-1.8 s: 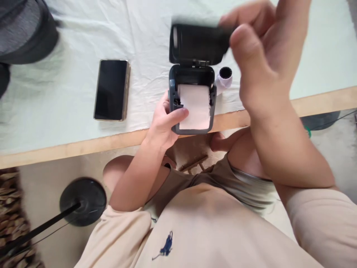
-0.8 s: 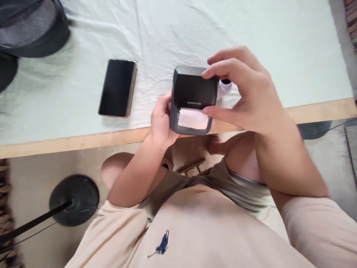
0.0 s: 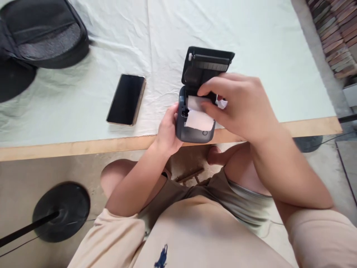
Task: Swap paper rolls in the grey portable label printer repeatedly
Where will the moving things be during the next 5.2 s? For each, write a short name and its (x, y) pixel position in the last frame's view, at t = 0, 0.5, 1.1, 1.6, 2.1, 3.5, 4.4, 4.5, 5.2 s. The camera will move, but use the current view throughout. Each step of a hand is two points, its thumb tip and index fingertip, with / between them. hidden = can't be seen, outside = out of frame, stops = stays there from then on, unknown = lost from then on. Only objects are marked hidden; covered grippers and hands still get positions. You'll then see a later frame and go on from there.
white paper roll with narrow core: (199, 109) (297, 60) (240, 93) (240, 93) (240, 93) (240, 93) (240, 93) hidden hidden
white paper roll with wide black core: (222, 102) (222, 102) (222, 102) (247, 88) (236, 106) (198, 112) (194, 126) (194, 126) (203, 112)
left hand: (175, 99)/(190, 103) (176, 98)/(189, 104) (176, 97)/(187, 103) (175, 97)/(188, 101) (175, 97)/(193, 104) (197, 117)/(192, 103) (176, 102)/(179, 109) (176, 102)/(180, 107) (191, 108)/(194, 103)
right hand: (206, 101)/(203, 103) (202, 104)/(205, 96) (226, 106)/(236, 85) (243, 95)/(239, 82) (223, 115)/(224, 91) (227, 74)/(224, 30) (198, 121)/(193, 91) (198, 118)/(196, 87) (208, 114)/(197, 102)

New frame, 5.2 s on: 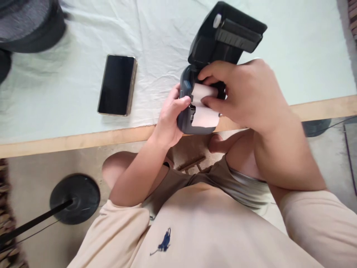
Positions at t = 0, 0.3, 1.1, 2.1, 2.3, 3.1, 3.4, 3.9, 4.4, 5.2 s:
grey portable label printer: (201, 100) (193, 96) (188, 90) (191, 94) (192, 97) (196, 96) (197, 96) (198, 96) (198, 99) (186, 90)
white paper roll with narrow core: hidden hidden (249, 71) (203, 70) (194, 83) (199, 96) (201, 112) (199, 114) (201, 94) (293, 27)
white paper roll with wide black core: (204, 97) (208, 93) (217, 83) stops
left hand: (190, 92)/(194, 86) (177, 83)/(187, 85) (166, 80)/(182, 71) (174, 85)/(182, 83) (178, 87)/(183, 81) (199, 107)/(190, 86) (194, 105)/(189, 87) (175, 88)/(181, 91) (169, 79)/(186, 90) (162, 79)/(180, 84)

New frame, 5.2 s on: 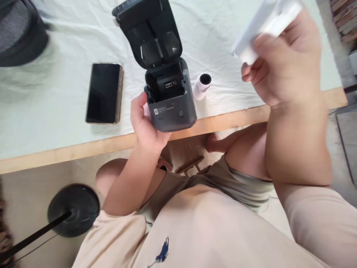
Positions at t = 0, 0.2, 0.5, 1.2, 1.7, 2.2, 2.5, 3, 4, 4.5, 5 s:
grey portable label printer: (171, 95) (171, 95) (173, 95) (170, 96) (172, 96) (181, 103) (178, 102) (182, 101) (180, 100) (183, 104) (185, 105)
white paper roll with narrow core: (265, 28) (233, 65) (230, 71) stops
white paper roll with wide black core: (202, 86) (202, 86) (202, 86) (213, 75) (217, 69) (188, 94) (176, 100) (187, 117) (186, 105) (184, 98) (191, 103)
left hand: (145, 86)/(164, 90) (146, 85)/(165, 92) (149, 84)/(167, 90) (147, 87)/(166, 86) (147, 88)/(165, 83) (169, 92)/(173, 86) (169, 94)/(173, 90) (182, 108)/(174, 89) unknown
right hand: (246, 50)/(258, 18) (221, 80)/(231, 57) (209, 91)/(214, 59) (215, 66)/(203, 60) (199, 85)/(220, 42) (196, 96)/(184, 93) (179, 114)/(178, 116) (209, 62)/(203, 31) (192, 105)/(192, 77) (190, 95)/(188, 90) (196, 109)/(186, 89)

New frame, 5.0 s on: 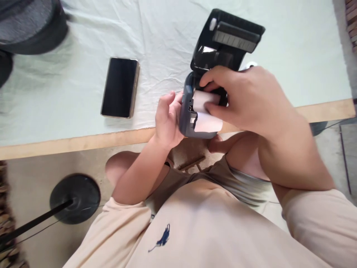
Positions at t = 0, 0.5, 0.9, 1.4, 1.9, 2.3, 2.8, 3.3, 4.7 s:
grey portable label printer: (201, 105) (200, 105) (197, 101) (192, 101) (194, 98) (194, 99) (192, 100) (194, 98) (196, 99)
white paper roll with narrow core: (251, 65) (251, 65) (251, 65) (251, 65) (251, 65) (251, 65) (249, 63) (255, 54) (201, 114)
white paper roll with wide black core: (206, 103) (244, 93) (273, 86) (264, 83) (276, 69) (275, 65) stops
left hand: (172, 78)/(198, 88) (164, 78)/(194, 91) (164, 79)/(193, 86) (163, 78)/(185, 80) (169, 74)/(191, 64) (166, 79)/(183, 88) (162, 84)/(180, 83) (170, 84)/(182, 90) (192, 109)/(191, 93)

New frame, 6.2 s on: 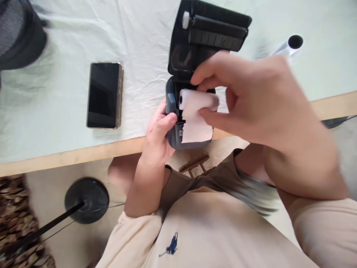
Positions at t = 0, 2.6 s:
grey portable label printer: (191, 112) (183, 106)
white paper roll with wide black core: (288, 48) (192, 130)
left hand: (176, 104)/(184, 102) (183, 124)/(175, 97)
right hand: (207, 108)/(200, 87) (195, 83)/(178, 33)

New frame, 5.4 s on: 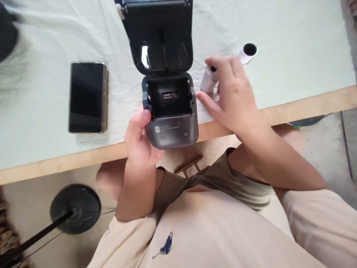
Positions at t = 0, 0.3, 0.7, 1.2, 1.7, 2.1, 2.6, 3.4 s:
white paper roll with narrow core: (210, 79) (213, 77) (221, 71) (177, 94) (188, 88) (173, 111) (176, 116) (180, 134)
left hand: (137, 99)/(156, 83) (141, 103)/(162, 97) (148, 106)/(164, 100) (155, 111)/(163, 99) (160, 112)/(162, 99) (152, 107)/(162, 99) (173, 127)/(163, 100) (139, 95)/(162, 100)

